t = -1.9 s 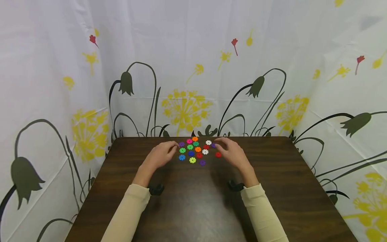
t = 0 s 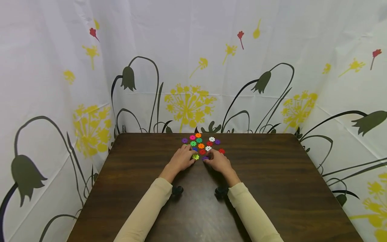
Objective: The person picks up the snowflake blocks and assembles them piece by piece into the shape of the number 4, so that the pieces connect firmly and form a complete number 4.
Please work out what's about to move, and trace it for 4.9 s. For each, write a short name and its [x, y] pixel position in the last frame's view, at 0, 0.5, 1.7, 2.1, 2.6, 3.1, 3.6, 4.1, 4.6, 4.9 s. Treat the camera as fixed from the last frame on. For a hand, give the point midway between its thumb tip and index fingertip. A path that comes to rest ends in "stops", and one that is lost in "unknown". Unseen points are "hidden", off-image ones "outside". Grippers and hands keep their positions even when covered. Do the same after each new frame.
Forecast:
yellow snowflake block: [196, 157] [196, 157] [195, 157] [195, 155] [197, 149] [199, 146] [201, 146] [203, 145] stops
purple snowflake block: [205, 159] [205, 159] [206, 160] [206, 157] [209, 151] [208, 147] stops
left hand: [189, 156] [189, 156] [189, 159] [187, 156] [190, 148] [192, 147] [195, 148] [196, 148] stops
right hand: [198, 157] [198, 157] [200, 158] [200, 155] [204, 149] [203, 146] stops

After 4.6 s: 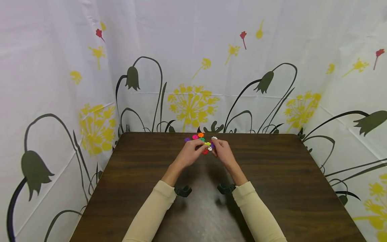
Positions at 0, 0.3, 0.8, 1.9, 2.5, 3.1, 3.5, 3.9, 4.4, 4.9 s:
yellow snowflake block: [207, 144] [208, 145] [206, 145] [202, 144] [203, 144] [199, 141] [198, 144] stops
purple snowflake block: [212, 146] [212, 146] [211, 146] [206, 147] [207, 146] [206, 141] [204, 141] stops
left hand: [200, 148] [200, 149] [198, 148] [196, 149] [194, 148] [193, 145] [193, 145] [196, 141] stops
right hand: [205, 144] [206, 144] [204, 145] [199, 145] [201, 143] [201, 145] [198, 149] [197, 150] [198, 150] [200, 148]

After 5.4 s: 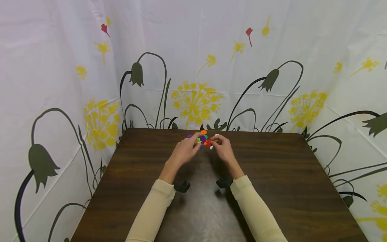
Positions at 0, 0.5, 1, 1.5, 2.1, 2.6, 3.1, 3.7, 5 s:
yellow snowflake block: [199, 142] [197, 141] [196, 140] [195, 141] [196, 141] [196, 142] [193, 141] [190, 137] hidden
purple snowflake block: [203, 139] [201, 139] [199, 138] [199, 139] [200, 140] [199, 141] [198, 139] [196, 135] [192, 139]
red snowflake block: [208, 143] [208, 139] [205, 138] [205, 138] [206, 139] [205, 139] [203, 137] [200, 134] [196, 136]
right hand: [203, 140] [203, 136] [201, 136] [201, 137] [201, 137] [200, 137] [198, 136] [200, 139] [183, 148]

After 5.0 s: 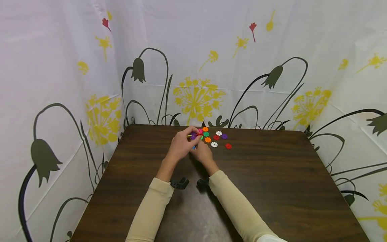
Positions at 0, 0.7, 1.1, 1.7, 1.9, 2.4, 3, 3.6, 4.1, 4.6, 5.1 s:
purple snowflake block: [193, 136] [195, 137] [195, 136] [188, 135] [187, 135] [183, 137] [183, 139] [184, 139] [188, 138] [189, 138] [191, 141]
red snowflake block: [198, 134] [200, 134] [199, 134] [194, 133] [193, 132] [188, 135] [188, 138] [189, 137] [194, 137] [194, 137] [197, 138]
light blue snowflake block: [195, 148] hidden hidden [192, 149] [194, 148] [197, 141] [198, 136] [197, 137] [198, 137] [198, 137] [201, 137]
left hand: [193, 135] [193, 135] [193, 135] [187, 133] [187, 133] [183, 136] [182, 139] [184, 138] [187, 138] [189, 138] [193, 136]
right hand: [185, 145] [186, 143] [187, 142] [187, 147] [189, 146] [193, 139] [193, 135] [193, 135] [193, 138] [193, 137] [197, 137]

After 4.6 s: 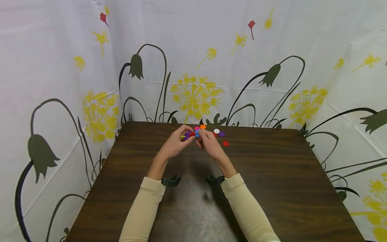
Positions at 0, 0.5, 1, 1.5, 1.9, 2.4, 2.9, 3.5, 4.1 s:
purple snowflake block: [187, 136] [189, 138] [190, 140] [187, 139] [187, 139] [192, 144] stops
red snowflake block: [192, 134] [195, 136] [195, 138] [191, 137] [191, 137] [196, 142] stops
light blue snowflake block: [197, 134] [199, 135] [200, 136] [198, 134] [197, 134] [201, 140] [201, 139] [202, 138] [205, 138]
left hand: [187, 135] [191, 134] [194, 136] [191, 136] [190, 136] [196, 141] stops
right hand: [191, 135] [195, 134] [195, 136] [213, 133] [221, 138] [220, 142] [219, 143] [221, 142] [222, 136]

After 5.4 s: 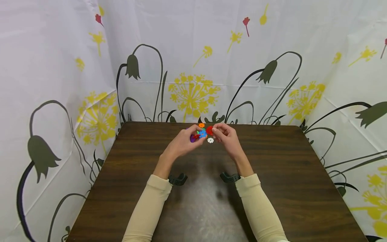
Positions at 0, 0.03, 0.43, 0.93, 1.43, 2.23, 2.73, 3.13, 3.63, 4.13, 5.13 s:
purple snowflake block: [192, 138] [192, 138] [191, 139] [191, 139] [190, 138] [189, 138] [187, 140] [186, 140] [184, 137] [183, 133] hidden
red snowflake block: [197, 136] [196, 136] [196, 137] [195, 137] [194, 137] [193, 137] [191, 137] [189, 137] [187, 131] [185, 127] hidden
light blue snowflake block: [203, 134] [203, 134] [202, 134] [201, 134] [200, 135] [199, 134] [194, 132] [193, 131] [191, 125] [187, 120] [197, 127]
red snowflake block: [210, 130] [210, 130] [209, 131] [207, 132] [206, 132] [204, 132] [199, 126] [196, 125] [193, 119] [188, 113] [201, 123]
left hand: [196, 137] [196, 137] [195, 137] [196, 136] [198, 136] [197, 136] [188, 130] [186, 130] [181, 123] [179, 119] [192, 128]
right hand: [205, 129] [205, 129] [204, 130] [202, 131] [202, 131] [199, 132] [202, 125] [204, 128] [203, 136] [203, 140] [204, 136]

